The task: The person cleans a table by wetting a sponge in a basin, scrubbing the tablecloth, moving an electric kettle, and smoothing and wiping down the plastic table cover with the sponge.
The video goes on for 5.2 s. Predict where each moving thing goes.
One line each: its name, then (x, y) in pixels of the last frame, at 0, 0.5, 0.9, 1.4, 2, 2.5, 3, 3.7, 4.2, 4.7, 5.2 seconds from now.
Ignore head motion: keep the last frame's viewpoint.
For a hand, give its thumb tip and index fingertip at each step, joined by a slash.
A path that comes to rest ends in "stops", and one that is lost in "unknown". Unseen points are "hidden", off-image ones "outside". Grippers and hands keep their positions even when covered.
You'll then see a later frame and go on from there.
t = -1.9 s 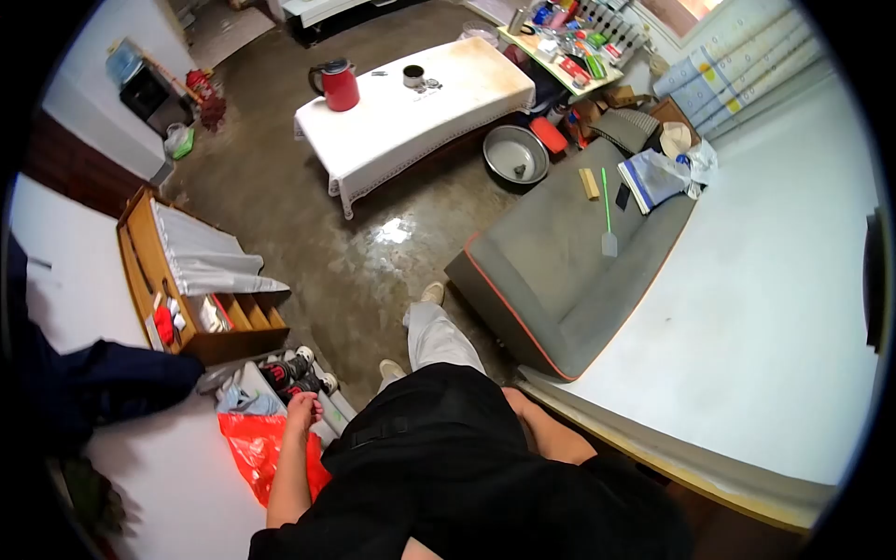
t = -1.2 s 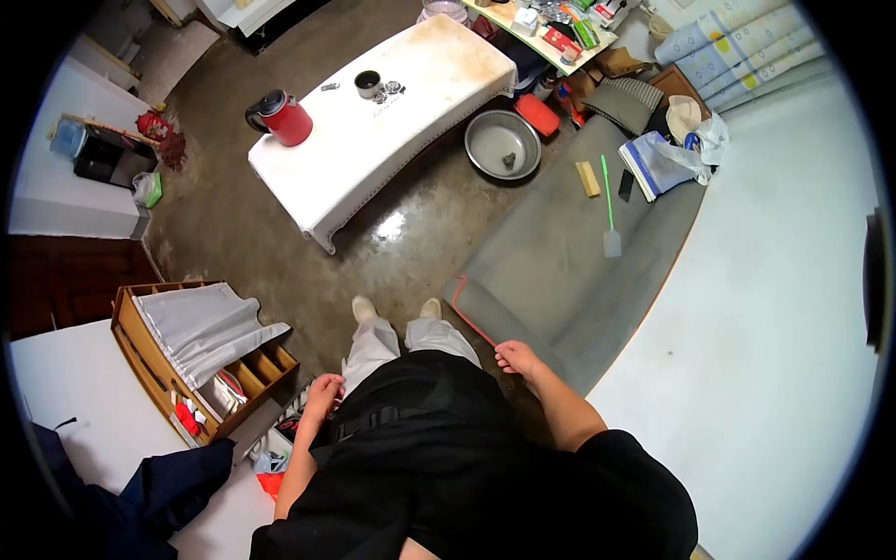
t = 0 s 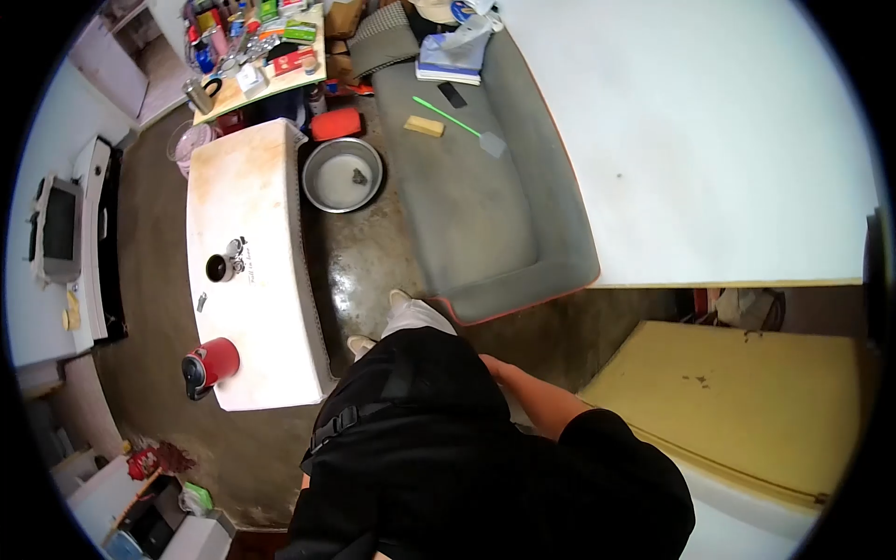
left hand: (326, 416)/(329, 415) (317, 400)/(320, 401) (337, 403)/(341, 403) (352, 416)/(355, 417) (364, 418)/(361, 416) (357, 413)/(358, 411) stops
right hand: (459, 370)/(456, 370) (475, 371)/(468, 377) (473, 347)/(468, 351) (475, 326)/(470, 329) (476, 315)/(472, 321) stops

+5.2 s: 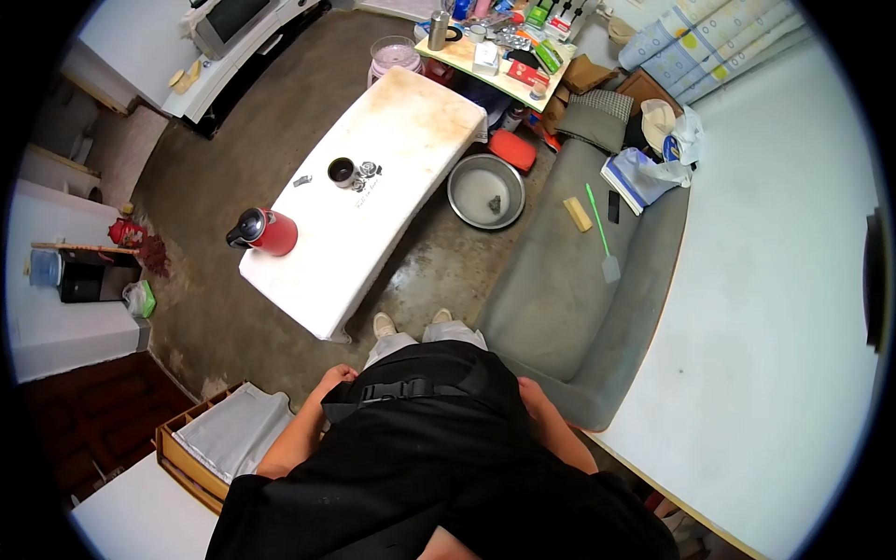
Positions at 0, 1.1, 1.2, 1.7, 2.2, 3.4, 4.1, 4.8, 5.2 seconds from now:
left hand: (354, 376)/(357, 378) (356, 378)/(359, 377) (355, 378)/(359, 377) (355, 376)/(359, 376) (355, 375)/(358, 377) (380, 345)/(385, 347) (348, 276)/(354, 274) (445, 269)/(448, 266) (468, 286)/(469, 286)
right hand: (507, 385)/(502, 387) (509, 380)/(504, 385) (509, 380)/(504, 384) (508, 379)/(505, 383) (510, 378)/(505, 383) (527, 330)/(524, 331) (517, 282)/(514, 288) (501, 211)/(500, 209) (497, 227)/(484, 217)

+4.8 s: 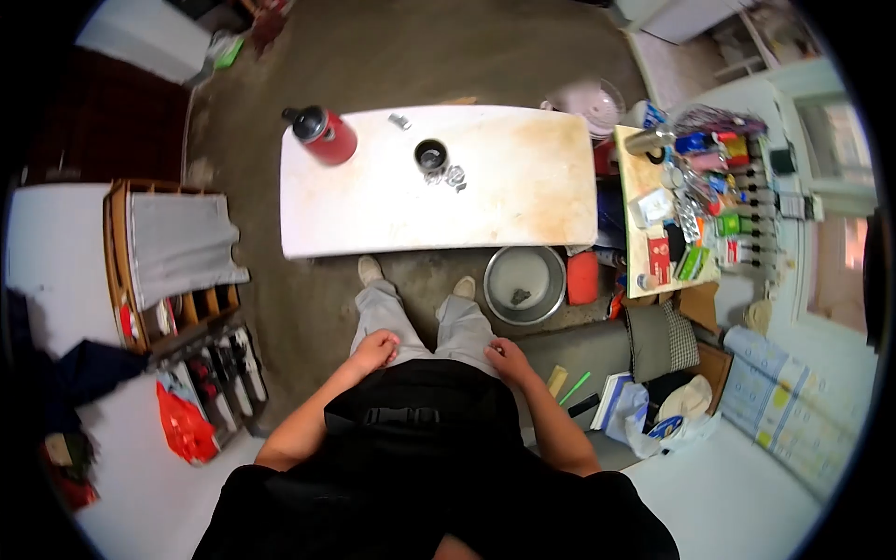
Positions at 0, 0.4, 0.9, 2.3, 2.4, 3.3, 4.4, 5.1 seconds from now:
yellow sponge: (556, 381) (556, 381) (556, 381) (556, 381) (556, 381) (530, 295) (493, 212) (563, 225)
left hand: (392, 343)/(398, 344) (400, 363)/(402, 363) (408, 370)/(412, 369) (423, 355)/(423, 353) (430, 350)/(432, 348) (416, 352)/(417, 348) (426, 346)/(426, 342) (426, 351)/(427, 348)
right hand: (484, 352)/(490, 345) (470, 354)/(475, 332) (432, 397)/(436, 396) (505, 370)/(513, 367) (508, 366)/(515, 366) (528, 292)/(533, 294) (495, 234)/(496, 219) (554, 239)/(561, 227)

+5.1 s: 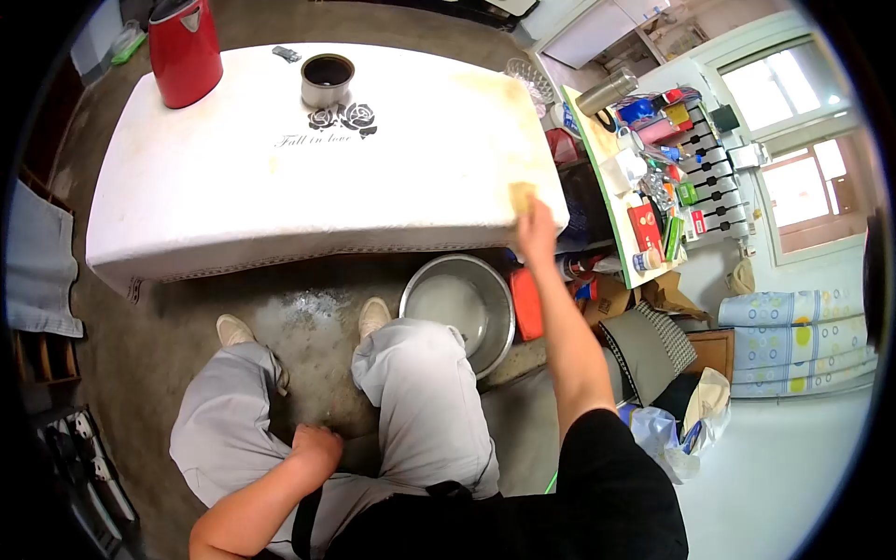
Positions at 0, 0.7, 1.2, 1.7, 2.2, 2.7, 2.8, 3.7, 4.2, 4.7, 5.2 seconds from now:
yellow sponge: (522, 202) (524, 190) (508, 173) (493, 145) (376, 132) (483, 137) (434, 118) (281, 208) (558, 245) (491, 253) (470, 243)
right hand: (521, 214)/(530, 192) (528, 189)/(540, 173) (506, 164)/(518, 155) (500, 136)/(511, 129) (381, 135)/(383, 123) (482, 129)/(488, 122) (436, 121)/(439, 111) (296, 230)/(286, 204) (561, 242)/(571, 234) (500, 248)/(501, 248) (485, 233)/(477, 229)

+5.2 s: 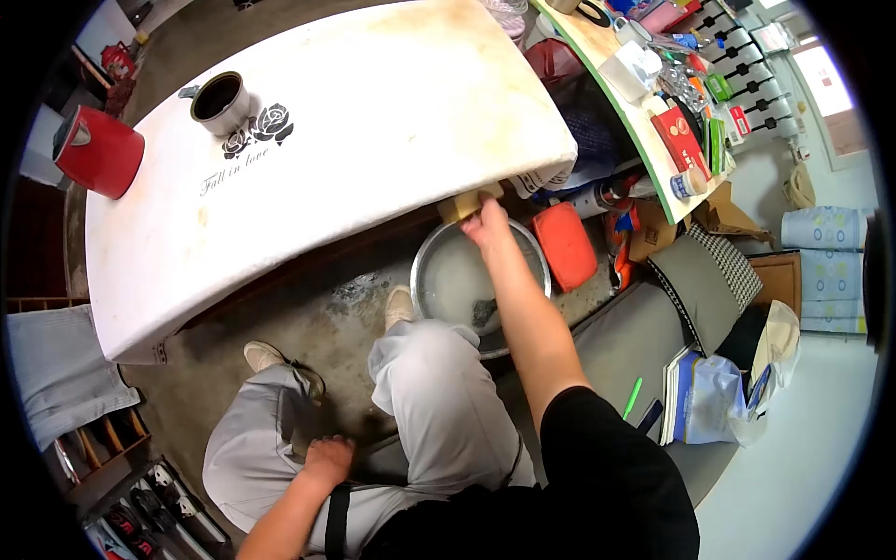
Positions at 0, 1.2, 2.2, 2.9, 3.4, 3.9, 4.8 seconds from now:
yellow sponge: (469, 202) (542, 263) (532, 259) (540, 204) (539, 219) (594, 182) (583, 151)
white plastic tablecloth with rose print: (308, 157) (335, 186) (335, 189) (349, 187) (359, 181) (360, 172) (344, 170)
left hand: (343, 456)/(345, 450) (495, 276)/(504, 284) (499, 278)/(505, 281) (492, 269)/(492, 296) (493, 274)/(492, 301) (487, 271)/(489, 300) (480, 272)/(484, 295)
right hand: (480, 187)/(472, 184) (558, 248)/(537, 240) (539, 261)/(546, 239) (546, 218)/(548, 213) (542, 225)/(547, 219) (595, 182)/(605, 179) (587, 150)/(601, 122)

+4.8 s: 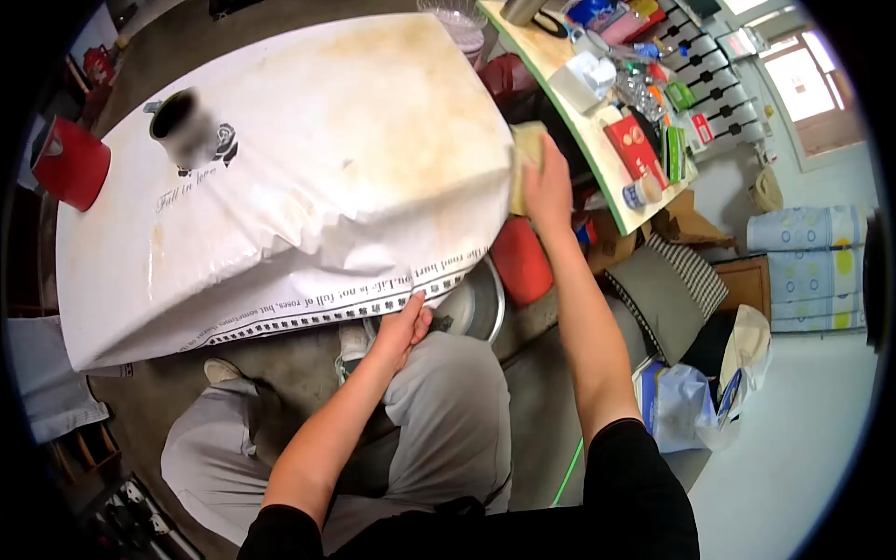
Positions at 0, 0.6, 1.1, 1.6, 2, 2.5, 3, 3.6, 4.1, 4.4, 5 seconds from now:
yellow sponge: (526, 164) (527, 134) (506, 119) (528, 144) (373, 200) (288, 242) (352, 181) (191, 269) (290, 145) (101, 326) (158, 204)
white plastic tablecloth with rose print: (287, 189) (274, 187) (258, 193) (255, 195) (262, 162) stops
left hand: (421, 290)/(426, 312) (415, 292)/(419, 318) (408, 301)/(415, 331) (392, 319)/(403, 333) (355, 365)/(367, 378) (329, 425)/(340, 430) (334, 465)/(339, 460) (316, 469)/(317, 454) (318, 481)/(319, 456) (321, 486)/(325, 459) (329, 497)/(333, 467)
right hand: (530, 162)/(545, 133) (533, 130)/(536, 120) (511, 128)/(513, 124) (536, 156)/(539, 151) (396, 220)/(391, 187) (303, 262)/(294, 231) (342, 190)/(356, 155) (164, 272)/(190, 215) (274, 135)/(291, 104) (111, 338)/(110, 319) (150, 208)/(151, 185)

